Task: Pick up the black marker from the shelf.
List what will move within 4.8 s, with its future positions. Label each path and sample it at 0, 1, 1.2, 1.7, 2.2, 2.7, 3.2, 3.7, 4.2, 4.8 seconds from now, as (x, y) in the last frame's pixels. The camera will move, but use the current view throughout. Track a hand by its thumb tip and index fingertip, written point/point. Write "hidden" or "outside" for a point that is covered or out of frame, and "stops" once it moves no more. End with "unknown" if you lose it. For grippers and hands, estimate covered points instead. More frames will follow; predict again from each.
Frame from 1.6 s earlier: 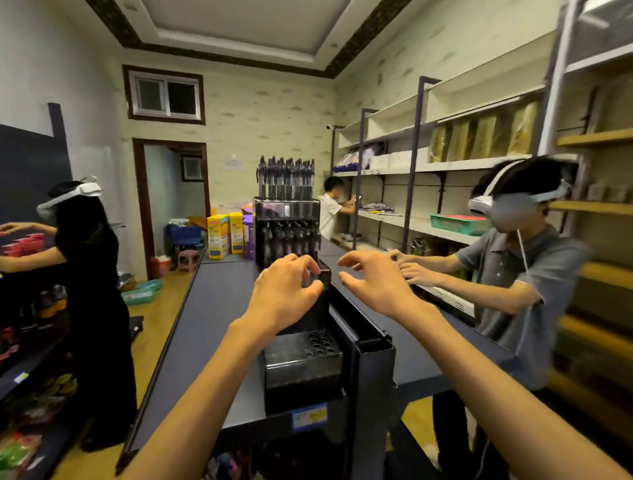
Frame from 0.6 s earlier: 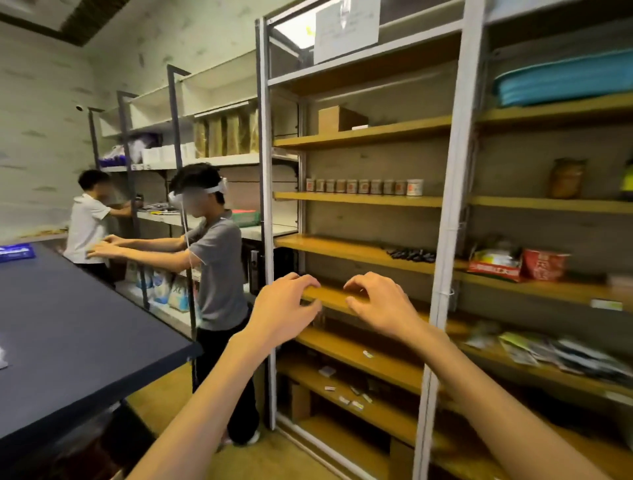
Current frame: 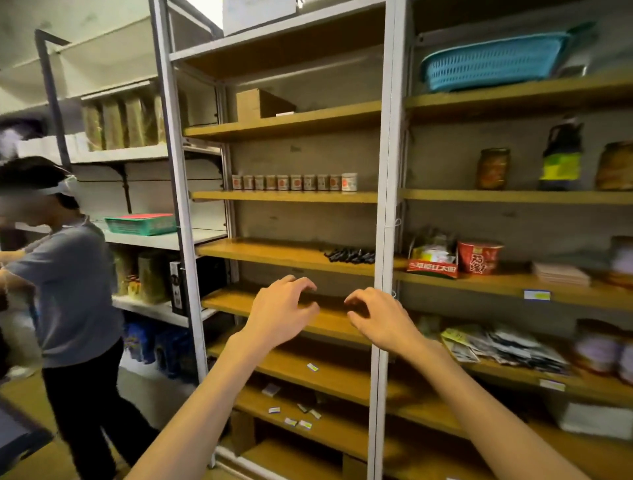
bunch of black markers: hidden hidden hidden (322, 251) (333, 250) (333, 256) (326, 238) (318, 243) (319, 233) (323, 236)
left hand: (318, 299)/(317, 284) (320, 254)/(321, 248) (324, 252)/(324, 247) (328, 250)/(324, 247) (335, 250)/(328, 252) (332, 250)/(327, 250) (324, 243)/(319, 247) (321, 243)/(323, 240) (328, 233)/(327, 238) (332, 237)/(327, 239)
right hand: (346, 313)/(343, 299) (341, 254)/(340, 249) (344, 252)/(344, 246) (349, 250)/(348, 246) (353, 251)/(352, 247) stops

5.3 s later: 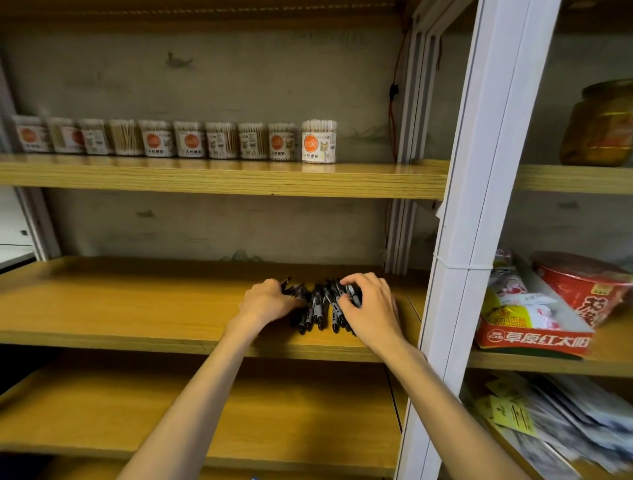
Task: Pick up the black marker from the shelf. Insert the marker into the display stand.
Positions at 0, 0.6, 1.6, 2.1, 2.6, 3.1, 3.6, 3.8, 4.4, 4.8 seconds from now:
bunch of black markers: (290, 293) (293, 294) (269, 266) (264, 268) (231, 319) outside hidden hidden hidden hidden
left hand: (308, 297)/(284, 302) (304, 297)/(280, 301) (283, 277)/(282, 275) (281, 279)/(271, 292) (255, 328)/(235, 347) outside unknown
right hand: (340, 293)/(338, 281) (340, 290)/(337, 278) (327, 284)/(324, 274) (325, 291)/(321, 281) (299, 326)/(290, 313) outside unknown

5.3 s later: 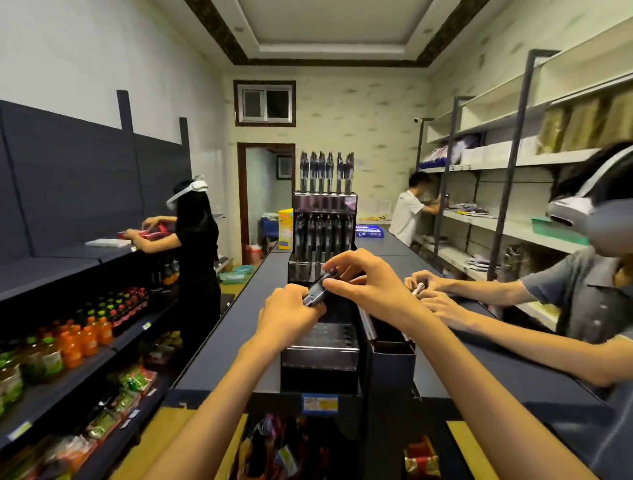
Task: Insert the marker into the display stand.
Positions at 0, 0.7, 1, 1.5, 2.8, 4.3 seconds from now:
bunch of black markers: (318, 290) (312, 284) (296, 275) (298, 271) (307, 270) (283, 268)
black marker: hidden (337, 240) (351, 227) (342, 232) hidden hidden
black marker: hidden hidden hidden hidden (314, 260) (350, 242)
left hand: (324, 306)/(324, 308) (319, 306)/(305, 312) (301, 290)/(297, 298) (301, 286)/(297, 295) (315, 270)/(301, 290) (287, 286)/(280, 296)
right hand: (325, 282)/(324, 269) (355, 226)/(355, 232) (358, 203)/(364, 206) (340, 211)/(347, 210) (306, 266)/(316, 265) (346, 231)/(354, 241)

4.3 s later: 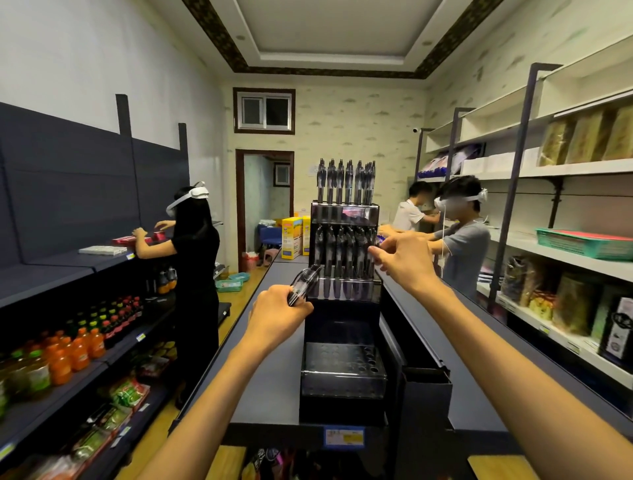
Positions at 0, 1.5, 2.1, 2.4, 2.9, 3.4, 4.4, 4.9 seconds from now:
bunch of black markers: (303, 285) (288, 313) (287, 317) (291, 319) (303, 322) hidden hidden hidden
black marker: hidden (324, 309) (313, 339) (312, 342) (312, 339) stops
black marker: hidden hidden hidden hidden (316, 313) (334, 311) (326, 339) (325, 339)
black marker: hidden hidden hidden hidden hidden (288, 317) (289, 317) (312, 322)
left hand: (305, 305)/(300, 316) (290, 333)/(284, 340) (289, 332)/(272, 349) (297, 333)/(298, 337) (309, 339)/(306, 344) (291, 335)/(279, 345) (293, 337)/(288, 342) (317, 341)/(312, 350)
right hand: (369, 245)/(377, 256) (326, 289)/(333, 292) (308, 321)/(320, 329) (312, 326)/(320, 329) (311, 312)/(315, 320) (331, 295)/(343, 294) (326, 322)/(339, 323) (315, 315)/(321, 313)

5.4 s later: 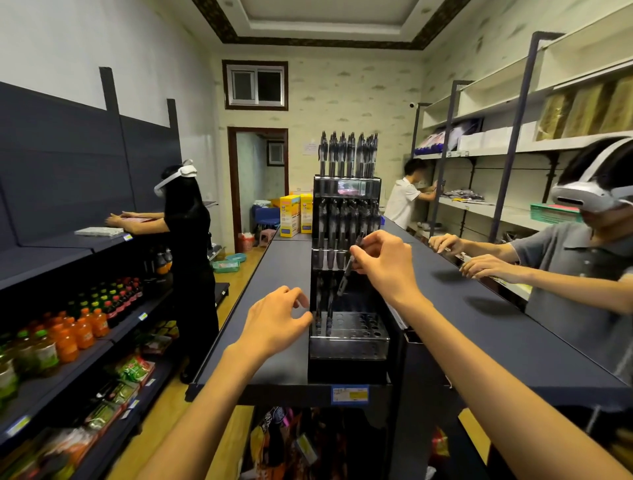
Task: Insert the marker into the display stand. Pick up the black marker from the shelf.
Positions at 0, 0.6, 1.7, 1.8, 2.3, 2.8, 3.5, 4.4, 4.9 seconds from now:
black marker: (348, 269) (339, 305) (370, 307) hidden hidden hidden hidden hidden hidden
left hand: (311, 311)/(305, 307) (307, 316)/(301, 311) outside outside outside outside outside outside outside
right hand: (353, 247)/(359, 248) (336, 289)/(347, 290) outside outside unknown

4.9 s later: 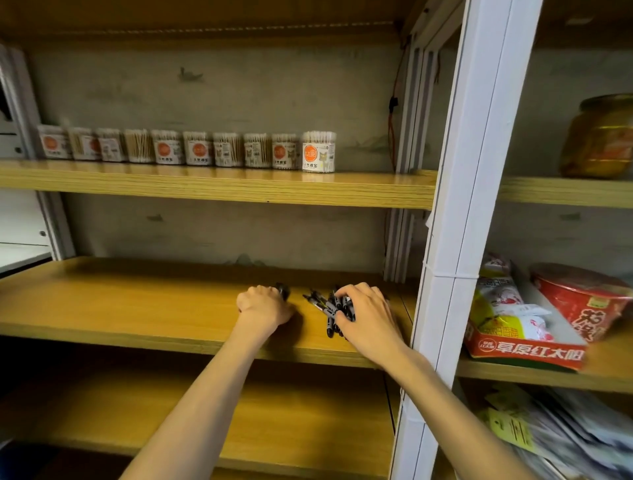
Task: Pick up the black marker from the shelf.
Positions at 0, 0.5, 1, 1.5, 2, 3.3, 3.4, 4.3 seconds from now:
bunch of black markers: (281, 293) (301, 290) (308, 294) (280, 266) (269, 266) (262, 278) (260, 277) (270, 266)
left hand: (293, 300)/(267, 299) (310, 295)/(297, 309) (322, 303)/(296, 305) (283, 284)/(269, 289) (288, 279)/(282, 286) (279, 267)/(274, 283) (273, 266)/(275, 274) (286, 280)/(279, 287)
right hand: (335, 309)/(334, 292) (334, 300)/(334, 284) (333, 304)/(331, 288) (331, 302)/(329, 287) (324, 303)/(322, 289) (322, 302)/(319, 289) (322, 301)/(318, 288) (318, 294)/(314, 279)

